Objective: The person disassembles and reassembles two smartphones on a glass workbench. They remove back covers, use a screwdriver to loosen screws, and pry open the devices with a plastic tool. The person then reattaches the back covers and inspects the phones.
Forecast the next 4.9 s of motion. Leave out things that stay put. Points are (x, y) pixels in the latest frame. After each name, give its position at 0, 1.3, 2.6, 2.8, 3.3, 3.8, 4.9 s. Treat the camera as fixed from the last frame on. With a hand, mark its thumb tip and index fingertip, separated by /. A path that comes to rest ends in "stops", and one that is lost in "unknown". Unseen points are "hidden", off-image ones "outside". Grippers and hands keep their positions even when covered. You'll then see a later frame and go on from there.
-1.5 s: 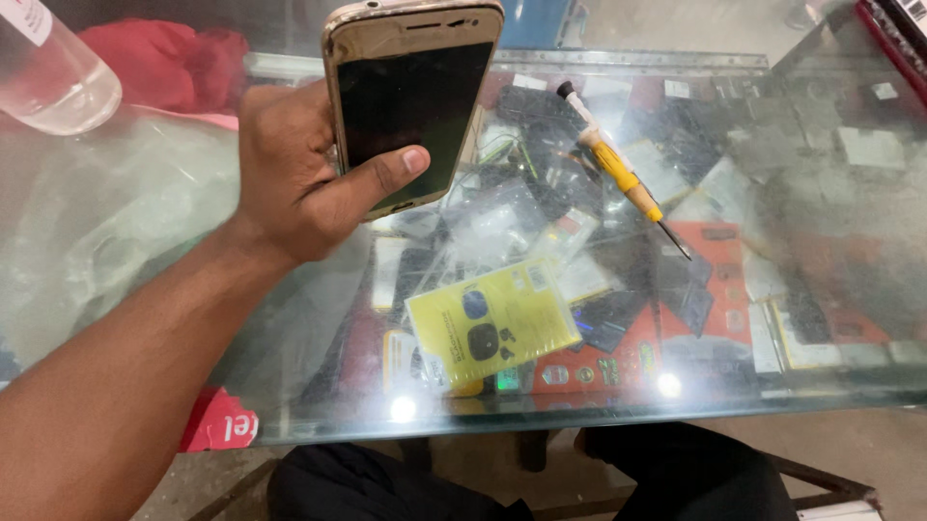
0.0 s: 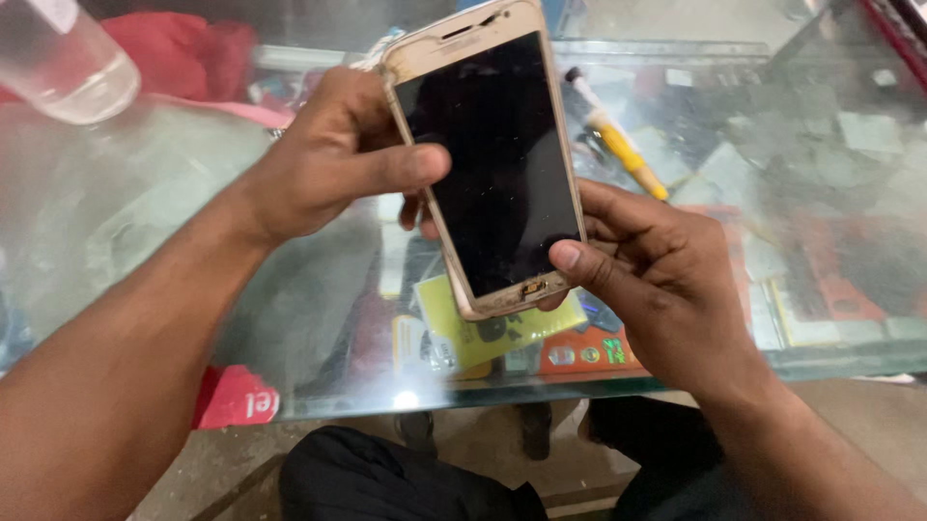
Motorola smartphone body: (455, 282) (487, 216) (513, 259) (518, 279) (530, 288) (535, 256) (555, 183)
gold Motorola back cover: hidden (490, 215) (512, 258) (517, 278) (526, 286) (535, 257) (464, 152)
left hand: (431, 157)/(446, 166) (451, 206)/(470, 128) (543, 308)/(450, 204) (573, 402)/(472, 248) (557, 374)/(497, 274) (559, 344)/(503, 264) (454, 248)/(427, 219)

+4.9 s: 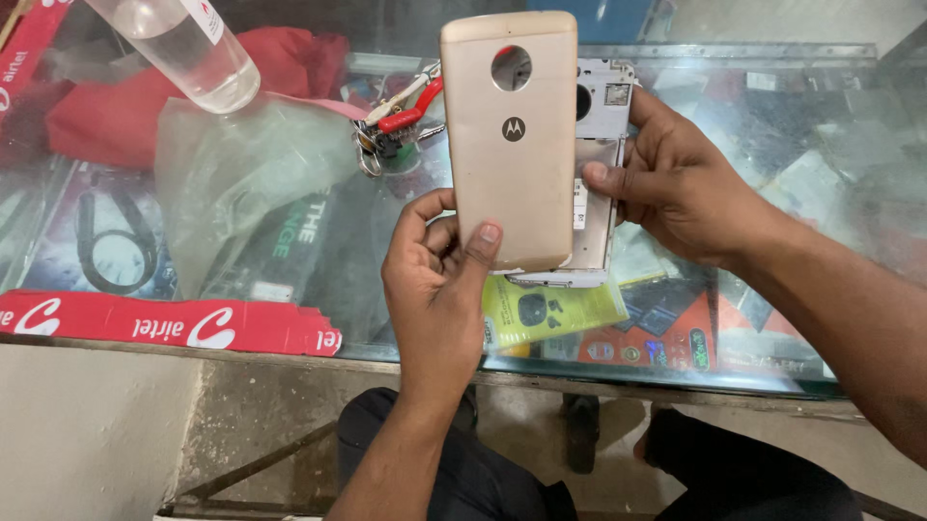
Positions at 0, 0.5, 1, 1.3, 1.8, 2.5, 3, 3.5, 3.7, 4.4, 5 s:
Motorola smartphone body: (594, 174) (623, 159) (580, 166) (566, 171) (564, 179) (557, 190) (553, 168) (556, 176) stops
gold Motorola back cover: (511, 142) (551, 163) (464, 166) (297, 241) (220, 250) (200, 235) stops
yellow screwdriver: (638, 132) (638, 132) (638, 132) (638, 132) (638, 132) (638, 132) (638, 132) (638, 132) (634, 145) (572, 75) (557, 70)
left hand: (492, 222)/(474, 198) (534, 244)/(504, 203) (434, 249)/(414, 209) (269, 280)/(237, 245) (195, 288)/(183, 278) (350, 240)/(330, 208) (543, 100)/(552, 80) (528, 106)/(540, 95) (528, 106)/(536, 97) (549, 146)/(545, 96) (549, 149)/(542, 97)
right hand: (592, 169)/(574, 103) (580, 195)/(572, 98) (603, 160)/(586, 86) (594, 188)/(569, 103) (594, 188)/(564, 110) (591, 191)/(609, 129) (592, 245)/(619, 166) (654, 127)/(667, 90) (662, 105)/(669, 84) (689, 31)/(675, 33) (645, 102)/(665, 32)

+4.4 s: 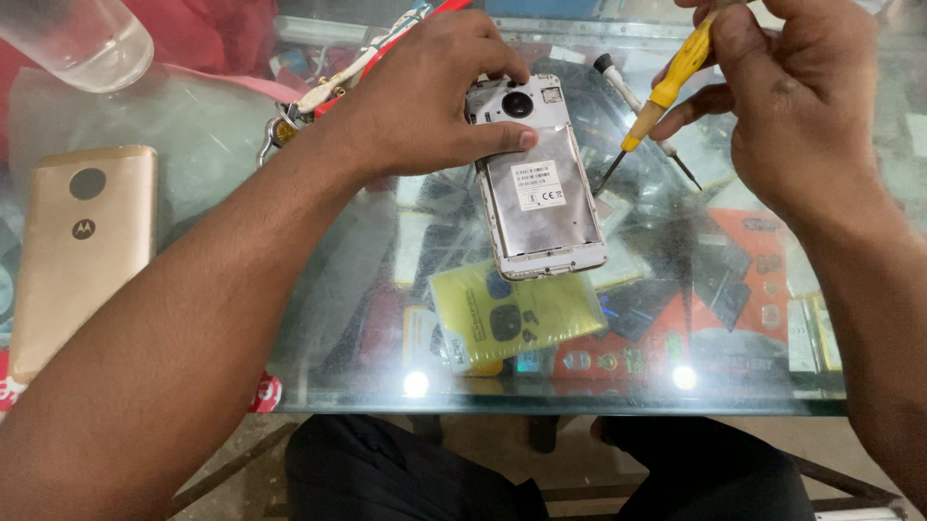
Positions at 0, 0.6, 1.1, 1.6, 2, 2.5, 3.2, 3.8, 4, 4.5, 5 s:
yellow screwdriver: (671, 84) (670, 85) (692, 53) (623, 21) (652, 4) (658, 10) (624, 15) (622, 26) (616, 25) (636, 14) (623, 27)
right hand: (711, 11)/(689, 11) (651, 96)/(684, 10) (690, 71)/(764, 3) outside (629, 22)/outside (623, 24)/outside (599, 55)/outside (600, 61)/outside (589, 66)/(606, 31) (588, 62)/(630, 29) (593, 64)/(603, 23)

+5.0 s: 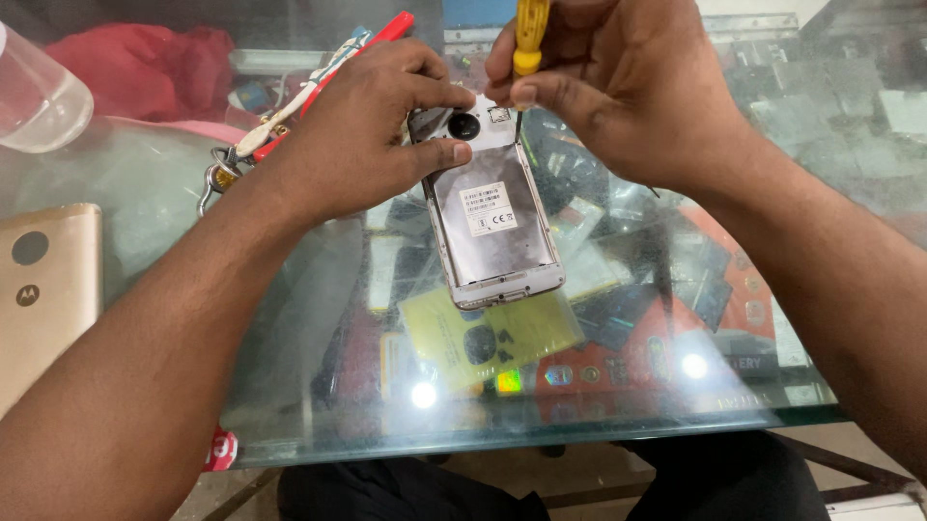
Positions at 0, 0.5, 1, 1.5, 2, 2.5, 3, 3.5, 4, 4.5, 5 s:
yellow screwdriver: (527, 54) (539, 39) (555, 60) (545, 68) (547, 72) (545, 78) (559, 73) stops
right hand: (518, 86)/(520, 45) (523, 79)/(534, 23) (540, 94)/(539, 57) (540, 103)/(532, 69) (541, 110)/(528, 86) (529, 121)/(552, 67) (533, 114)/(574, 49) (541, 113)/(557, 65) (544, 105)/(562, 59) (546, 103)/(561, 55) (543, 112)/(562, 61)

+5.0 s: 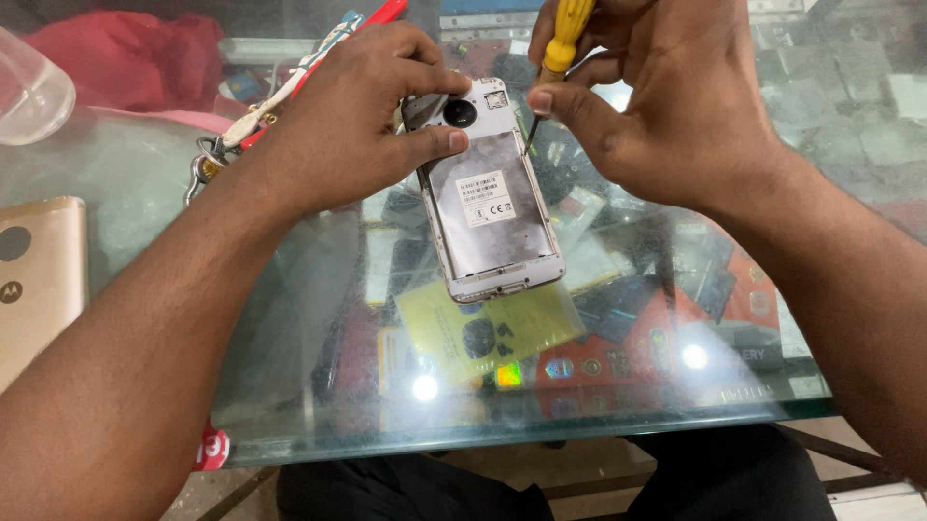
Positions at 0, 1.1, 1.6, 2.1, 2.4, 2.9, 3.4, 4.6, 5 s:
yellow screwdriver: (561, 51) (581, 52) (562, 54) (555, 55) (538, 59) (538, 51) (531, 58) (540, 140) (540, 140)
right hand: (542, 96)/(561, 39) (550, 83)/(574, 43) (537, 93)/(538, 62) (532, 90)/(542, 36) (525, 94)/(543, 47) (514, 99)/(552, 53) (526, 101)/(531, 57) (552, 68)/(571, 29) (552, 70)/(573, 35)

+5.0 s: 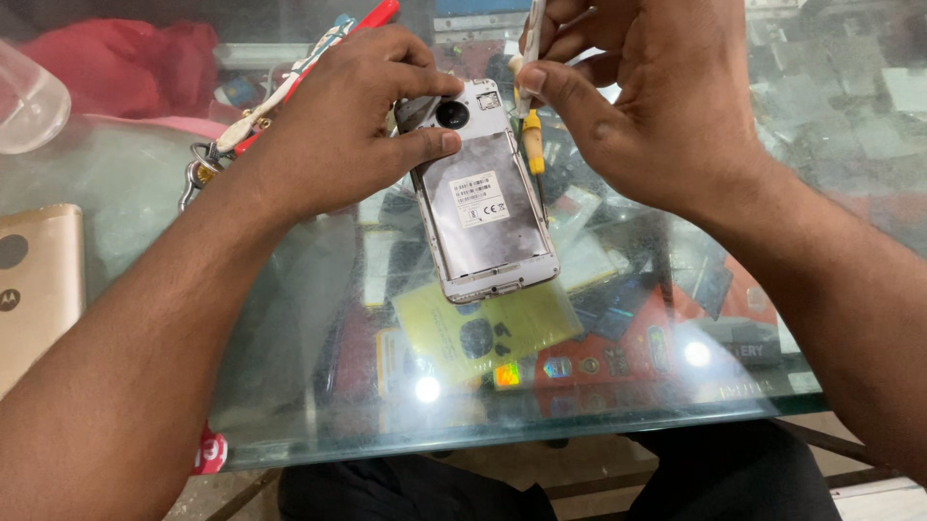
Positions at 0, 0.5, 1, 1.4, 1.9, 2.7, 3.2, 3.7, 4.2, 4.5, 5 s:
right hand: (541, 70)/(560, 34) (540, 68)/(560, 32) (539, 65)/(558, 38) (540, 71)/(558, 41) (515, 94)/(543, 74) (499, 101)/(522, 37) (514, 103)/(534, 53) (519, 111)/(544, 12) (513, 122)/outside (517, 113)/(537, 7) (507, 110)/(530, 28)

